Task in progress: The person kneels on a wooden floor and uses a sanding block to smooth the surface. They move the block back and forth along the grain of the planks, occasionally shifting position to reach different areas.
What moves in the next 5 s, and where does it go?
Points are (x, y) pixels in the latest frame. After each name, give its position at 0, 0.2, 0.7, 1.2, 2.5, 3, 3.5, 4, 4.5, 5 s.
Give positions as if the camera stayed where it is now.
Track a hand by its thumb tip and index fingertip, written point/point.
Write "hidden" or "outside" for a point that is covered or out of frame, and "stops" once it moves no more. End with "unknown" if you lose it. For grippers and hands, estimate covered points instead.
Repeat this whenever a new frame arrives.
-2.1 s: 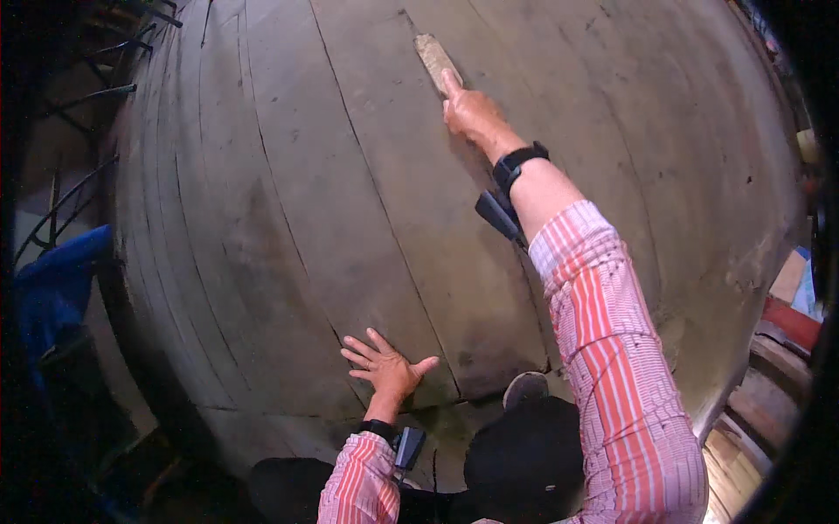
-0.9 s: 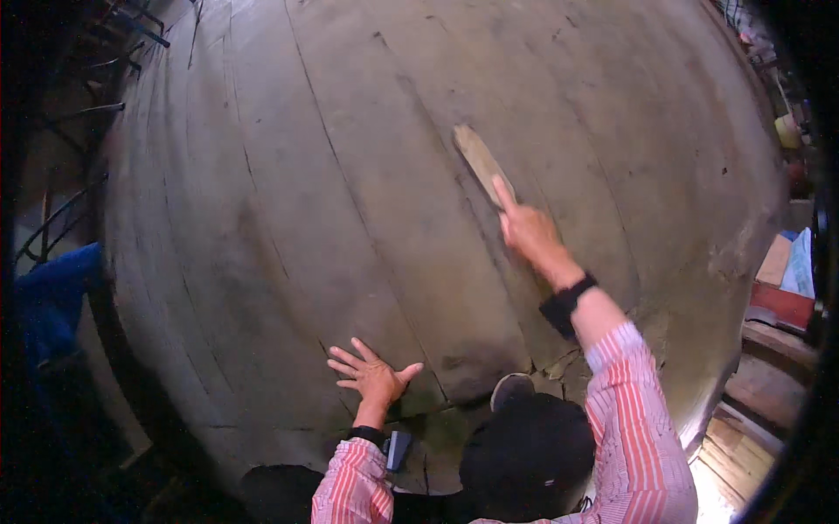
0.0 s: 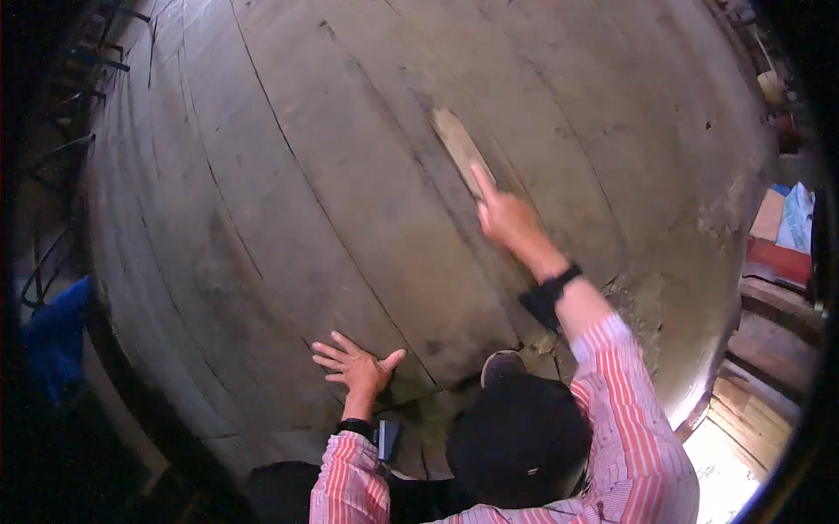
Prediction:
wooden hand brush: (465, 155) (522, 251) (457, 116) (526, 193) (420, 150) (359, 104) (363, 171) (328, 153) (313, 172) (359, 238)
right hand: (484, 209)/(479, 166) (534, 304)/(536, 262) (471, 163)/(472, 127) (532, 239)/(540, 203) (449, 205)/(435, 161) (383, 150)/(370, 111) (404, 212)/(376, 173) (369, 195)/(342, 157) (357, 209)/(325, 173) (401, 279)/(372, 238)

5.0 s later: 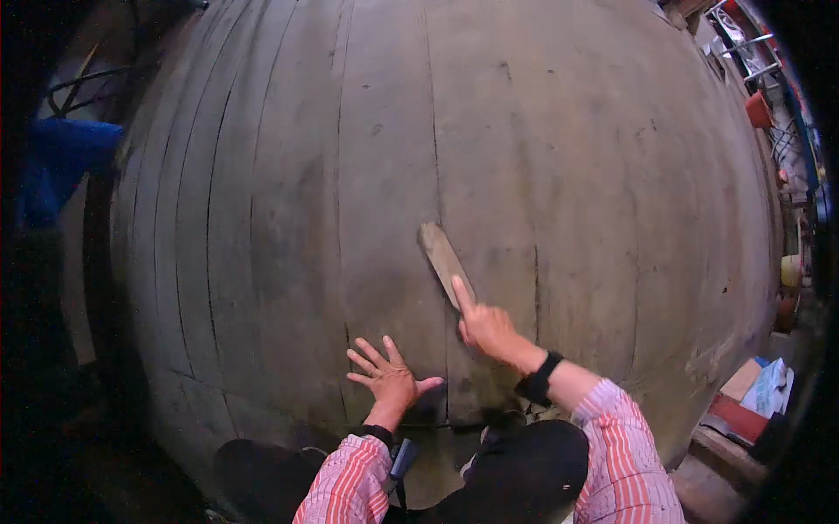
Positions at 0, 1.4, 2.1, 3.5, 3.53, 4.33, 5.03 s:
wooden hand brush: (447, 266) (572, 356) (570, 354) (588, 192) (586, 191) (579, 208) (584, 210)
left hand: (440, 382)/(380, 339) (426, 369)/(368, 321) (253, 271)/(237, 225) (231, 416)/(176, 347) (231, 419)/(174, 349) (465, 357)/(456, 257) (420, 204)/(375, 144)
right hand: (465, 317)/(460, 272) (554, 394)/(574, 368) (557, 393)/(577, 368) (580, 225)/(591, 205) (578, 220)/(589, 200) (576, 238)/(582, 215) (581, 238)/(588, 218)

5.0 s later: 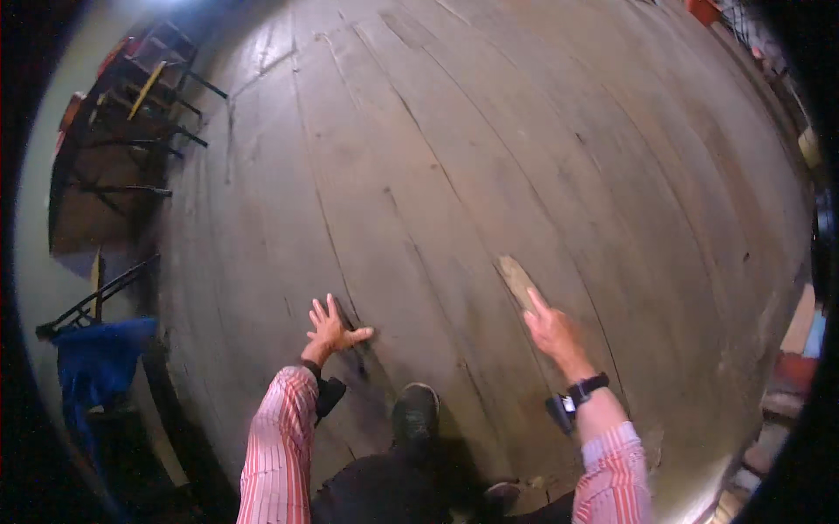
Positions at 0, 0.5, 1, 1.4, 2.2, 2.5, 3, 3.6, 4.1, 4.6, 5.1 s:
wooden hand brush: (522, 284) (514, 359) (443, 224) (488, 357) (432, 302) (449, 352) (431, 314) (441, 333) (445, 333) (416, 269) (452, 358)
left hand: (375, 337)/(328, 297) (381, 341)/(329, 301) (381, 342)/(329, 302) (383, 342)/(329, 303) (381, 339)/(330, 299) (381, 340)/(330, 302) (382, 343)/(331, 303) (407, 361)/(389, 310) (454, 348)/(443, 304) (422, 265)/(408, 232) (463, 370)/(451, 330)
right hand: (525, 316)/(531, 289) (515, 388)/(521, 362) (444, 258)/(451, 231) (492, 389)/(494, 361) (436, 337)/(441, 308) (454, 387)/(457, 359) (433, 349)/(437, 319) (467, 386)/(472, 348) (462, 377)/(460, 349) (425, 321)/(428, 287) (469, 408)/(466, 377)

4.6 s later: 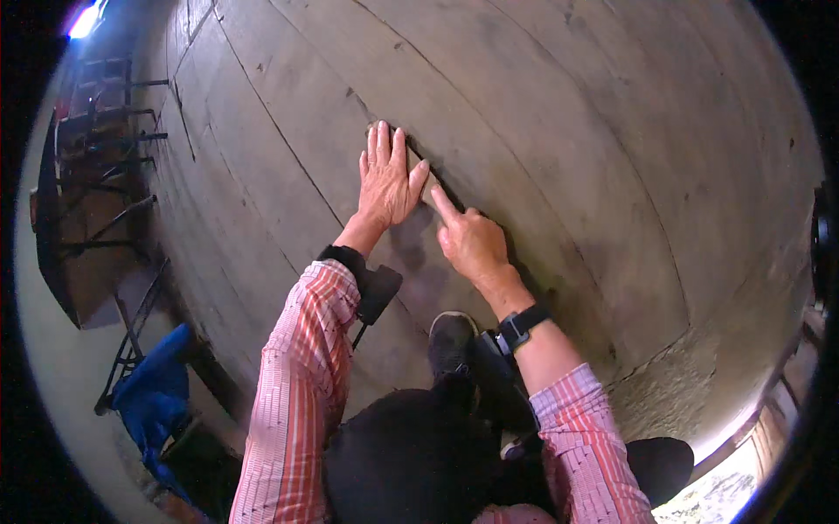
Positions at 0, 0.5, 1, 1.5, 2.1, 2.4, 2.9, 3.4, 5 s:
wooden hand brush: (417, 174) (487, 271) (440, 213) (395, 165) (481, 270) (474, 262) (380, 152) (480, 241) (491, 196)
left hand: (423, 168)/(396, 132) (501, 284)/(478, 238) (454, 222)/(432, 184) (401, 155)/(374, 125) (492, 279)/(473, 239) (489, 274)/(467, 234) (391, 150)/(367, 121) (492, 247)/(469, 206) (500, 205)/(479, 164)
right hand: (443, 235)/(436, 193) (515, 325)/(506, 292) (478, 269)/(462, 232) (429, 215)/(416, 178) (507, 335)/(500, 300) (508, 320)/(496, 286) (425, 204)/(404, 165) (517, 299)/(505, 263) (528, 256)/(511, 222)

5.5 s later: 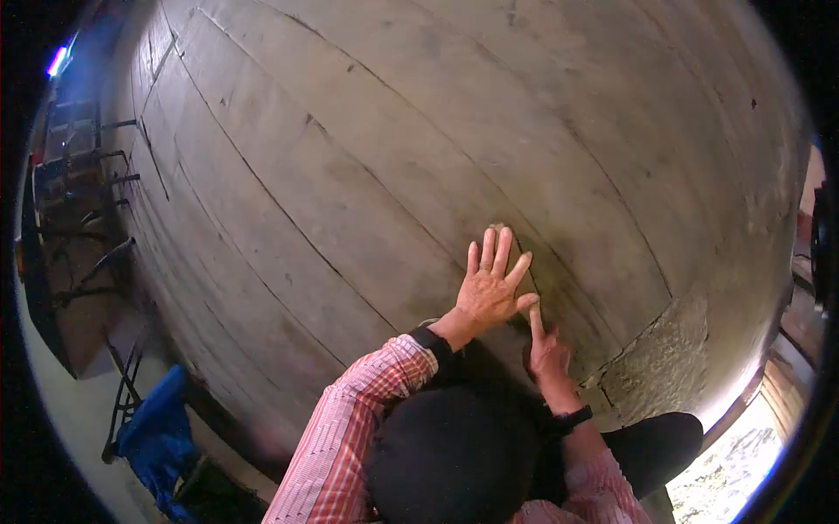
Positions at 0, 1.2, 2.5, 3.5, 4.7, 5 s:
wooden hand brush: (515, 269) (514, 225) (453, 269) (357, 207) (381, 239) (362, 250)
left hand: (532, 295)/(522, 251) (529, 234)/(513, 190) (462, 269)/(423, 231) (371, 200)/(328, 176) (410, 258)/(361, 234) (375, 249)/(365, 239)
right hand: (538, 333)/(536, 297) (538, 292)/(531, 251) (498, 319)/(475, 292) (413, 257)/(377, 226) (425, 307)/(411, 272) (420, 320)/(398, 286)

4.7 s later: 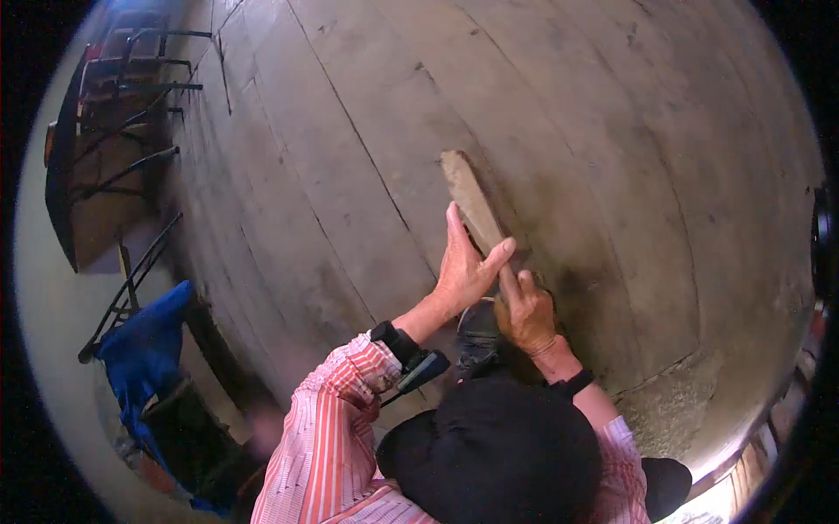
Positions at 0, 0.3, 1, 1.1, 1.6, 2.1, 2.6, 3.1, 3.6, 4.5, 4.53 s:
wooden hand brush: (478, 214) (452, 219) (362, 198) (355, 211) (387, 273) (336, 168) (392, 278) (320, 168) (385, 301) (388, 233) (396, 247)
left hand: (504, 241)/(456, 202) (467, 223)/(453, 209) (372, 203)/(351, 194) (367, 213)/(336, 202) (405, 283)/(373, 264) (352, 182)/(323, 167) (413, 299)/(382, 278) (342, 183)/(315, 169) (407, 322)/(376, 302) (410, 256)/(380, 231) (419, 275)/(389, 249)
right hand: (500, 296)/(501, 256) (491, 307)/(482, 266) (651, 281)/(665, 251) (653, 284)/(668, 253) (655, 280)/(672, 249) (655, 296)/(675, 252) (655, 292)/(675, 248) stops

